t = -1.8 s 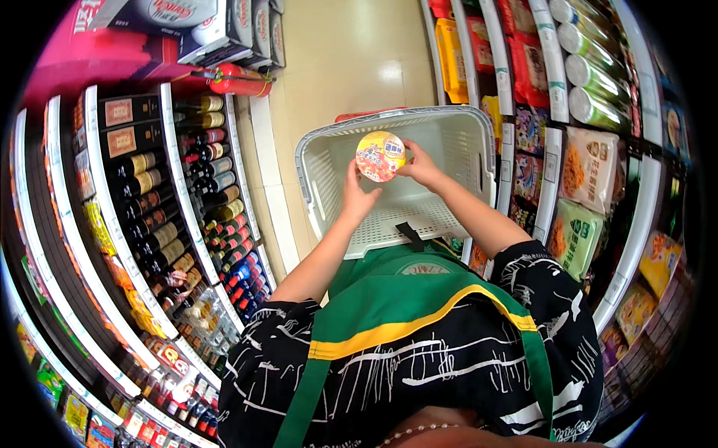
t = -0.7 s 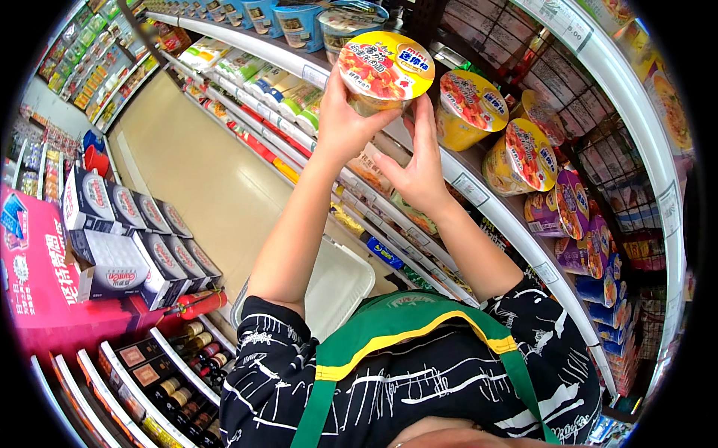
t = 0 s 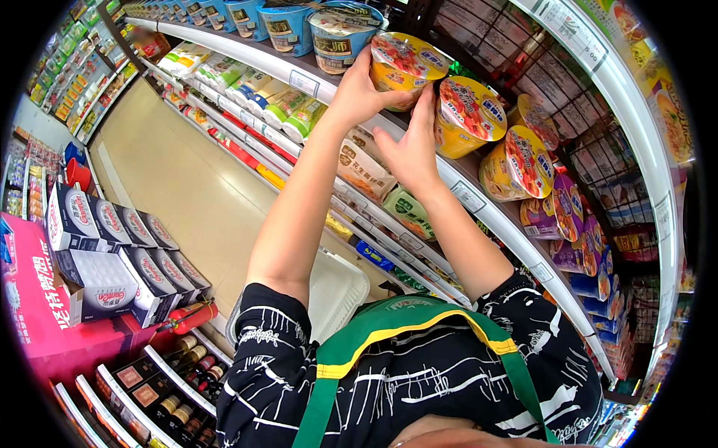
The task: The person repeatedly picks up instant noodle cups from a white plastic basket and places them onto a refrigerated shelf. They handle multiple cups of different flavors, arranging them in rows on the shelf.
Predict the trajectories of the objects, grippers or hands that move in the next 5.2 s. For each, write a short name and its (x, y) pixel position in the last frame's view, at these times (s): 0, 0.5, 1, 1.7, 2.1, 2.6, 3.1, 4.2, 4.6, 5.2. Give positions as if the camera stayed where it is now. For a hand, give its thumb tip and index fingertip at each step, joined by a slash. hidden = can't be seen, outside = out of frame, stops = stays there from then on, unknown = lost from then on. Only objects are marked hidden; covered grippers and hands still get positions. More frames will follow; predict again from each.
yellow mini instant noodle cup: (406, 69) (402, 75) (402, 73) (360, 157) (311, 294) (304, 310) (292, 314) hidden hidden hidden
yellow mini instant noodle cup: (468, 116) (468, 116) (468, 116) (468, 116) (468, 116) (468, 116) (468, 116) (468, 116) (468, 116) (433, 124)
left hand: (407, 98)/(383, 47) (403, 114)/(373, 52) (405, 109)/(378, 54) (371, 183)/(308, 124) (339, 301)/(299, 287) (332, 305)/(312, 312) (316, 311)/(307, 310) (313, 201)/(299, 185) (393, 62)/(391, 62) (365, 116)/(356, 84)
right hand: (375, 130)/(431, 86) (377, 155)/(425, 106) (373, 137)/(425, 94) (380, 189)/(406, 133) (342, 283)/(331, 257) (325, 296)/(311, 284) (312, 310)/(300, 289) (401, 210)/(416, 169) (415, 168)/(448, 138) (410, 172)/(442, 124)

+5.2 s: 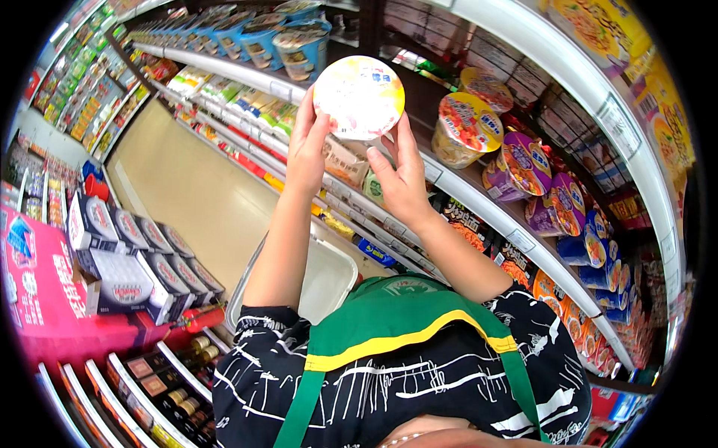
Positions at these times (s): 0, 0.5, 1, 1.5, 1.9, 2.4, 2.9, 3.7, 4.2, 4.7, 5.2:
yellow mini instant noodle cup: (359, 99) (276, 263) (289, 310) (278, 316) (270, 313) (270, 313) (270, 313) (270, 313) (270, 313) hidden hidden
yellow mini instant noodle cup: (467, 129) (467, 129) (467, 129) (467, 129) (467, 129) (467, 129) (467, 129) (360, 169) (297, 285) (275, 311) (270, 316)
left hand: (323, 107)/(321, 84) (298, 265)/(271, 250) (314, 308)/(297, 307) (313, 308)/(302, 308) (319, 318)/(307, 322) (327, 262)/(315, 249) (401, 115)/(398, 101) (337, 205)/(317, 169) (306, 295)/(293, 288) (291, 315)/(285, 313) (297, 326)/(281, 327)
right hand: (368, 150)/(397, 106) (316, 228)/(312, 215) (321, 286)/(315, 278) (307, 294)/(304, 285) (326, 288)/(318, 280) (374, 237)/(369, 226) (430, 206)/(468, 166) (390, 213)/(403, 168) (324, 268)/(314, 252) (299, 298)/(284, 283) (313, 295)/(302, 280)

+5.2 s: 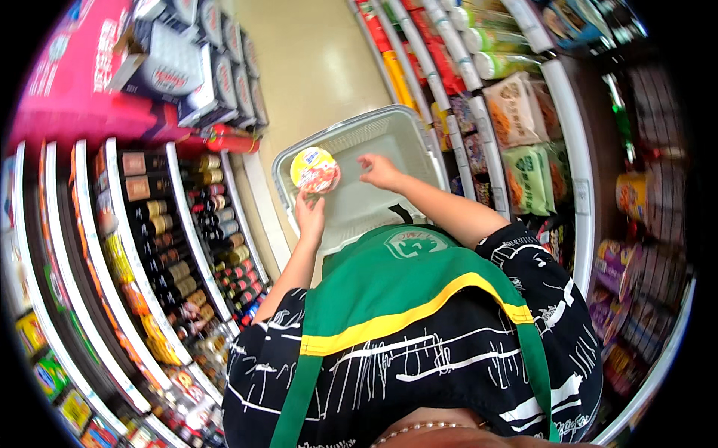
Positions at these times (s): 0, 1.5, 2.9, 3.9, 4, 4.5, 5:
purple mini instant noodle cup: (618, 267) (628, 232) (363, 172) (354, 156) stops
left hand: (323, 198)/(304, 189) (574, 219)/(603, 168) (376, 193)/(352, 178) (367, 198)/(345, 189) (364, 197)/(346, 189) (434, 184)/(440, 165) (568, 247)/(596, 214)
right hand: (359, 181)/(358, 160) (556, 232)/(597, 240) (378, 177)/(378, 158) (380, 186)/(376, 165) (382, 190)/(379, 173) (465, 221)/(467, 205) (549, 290)/(576, 292)

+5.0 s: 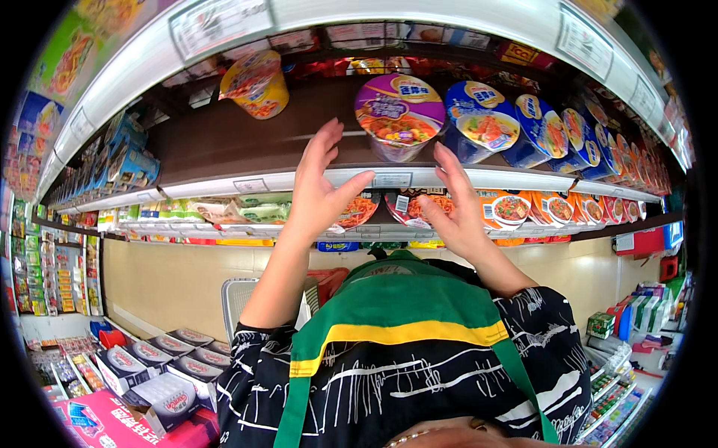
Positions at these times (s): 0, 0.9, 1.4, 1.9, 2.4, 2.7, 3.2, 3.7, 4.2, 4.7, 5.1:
purple mini instant noodle cup: (398, 114) (315, 197) (262, 324) (281, 331) (272, 332) (265, 330) stops
blue mini instant noodle cup: (480, 121) (480, 121) (480, 121) (480, 121) (480, 121) (480, 121) (480, 121) (480, 121) (467, 113) (447, 125) (343, 210)
left hand: (366, 176)/(334, 123) (338, 229)/(278, 183) (317, 301)/(270, 302) (323, 308)/(305, 319) (323, 305)/(309, 317) (328, 311)/(318, 320) (319, 297)/(315, 292) (374, 221)/(371, 206) (444, 160)/(414, 98) (427, 176)/(389, 112) (358, 241)/(303, 202)
right hand: (423, 200)/(440, 151) (375, 223)/(376, 171) (306, 279)/(287, 260) (310, 296)/(296, 288) (306, 300)/(292, 292) (315, 299)/(300, 289) (332, 272)/(324, 267) (441, 215)/(437, 193) (461, 191)/(488, 142) (448, 208)/(477, 140) (395, 226)/(385, 181)

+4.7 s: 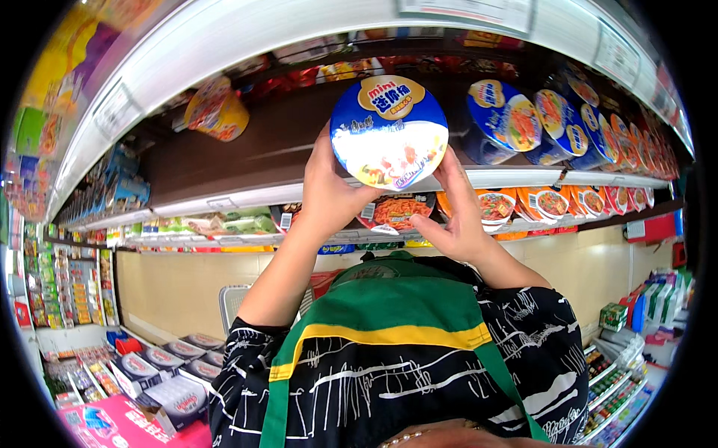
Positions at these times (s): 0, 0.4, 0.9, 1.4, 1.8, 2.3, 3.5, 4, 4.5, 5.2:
blue mini instant noodle cup: (388, 132) (264, 252) (248, 329) (266, 339) (267, 336) (254, 338) stops
blue mini instant noodle cup: (501, 121) (501, 121) (501, 121) hidden hidden hidden (506, 111) (505, 134) (290, 295) (250, 349)
left hand: (389, 183)/(346, 121) (327, 250)/(273, 216) (299, 308)/(262, 305) (304, 319)/(285, 326) (309, 316)/(296, 325) (323, 330)/(315, 331) (467, 163)/(432, 100) (430, 196)/(382, 138) (344, 279)/(295, 257) (290, 329)/(269, 337)
right hand: (411, 215)/(439, 140) (357, 236)/(346, 191) (295, 290)/(278, 272) (292, 307)/(279, 301) (294, 304)/(282, 299) (301, 296)/(294, 290) (485, 190)/(505, 138) (470, 211)/(474, 147) (359, 256)/(340, 218) (277, 320)/(260, 311)

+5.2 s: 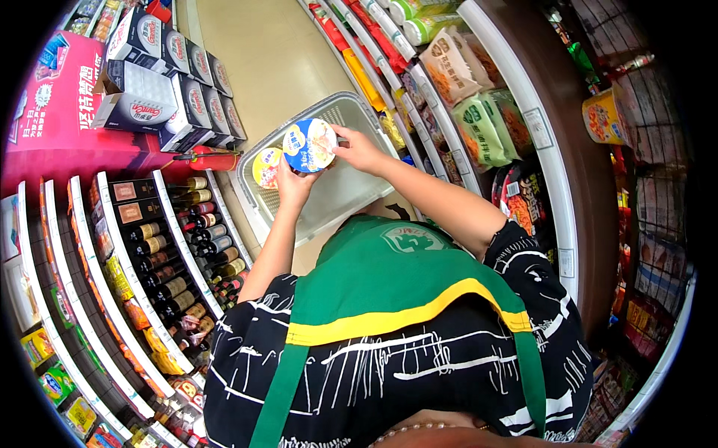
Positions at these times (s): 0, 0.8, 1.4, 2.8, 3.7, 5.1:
blue mini instant noodle cup: (309, 147) (303, 126) stops
blue mini instant noodle cup: (597, 355) (597, 355) (597, 355) (588, 282) (313, 170) (238, 162)
left hand: (324, 168)/(298, 147) (318, 182)/(312, 168) (531, 276)/(546, 269) (538, 278)/(570, 231) (333, 196)/(296, 162) (312, 200)/(308, 192)
right hand: (331, 150)/(327, 125) (386, 174)/(382, 161) (529, 311)/(540, 302) (546, 310)/(572, 291) (350, 196)/(347, 149) (388, 203)/(383, 190)

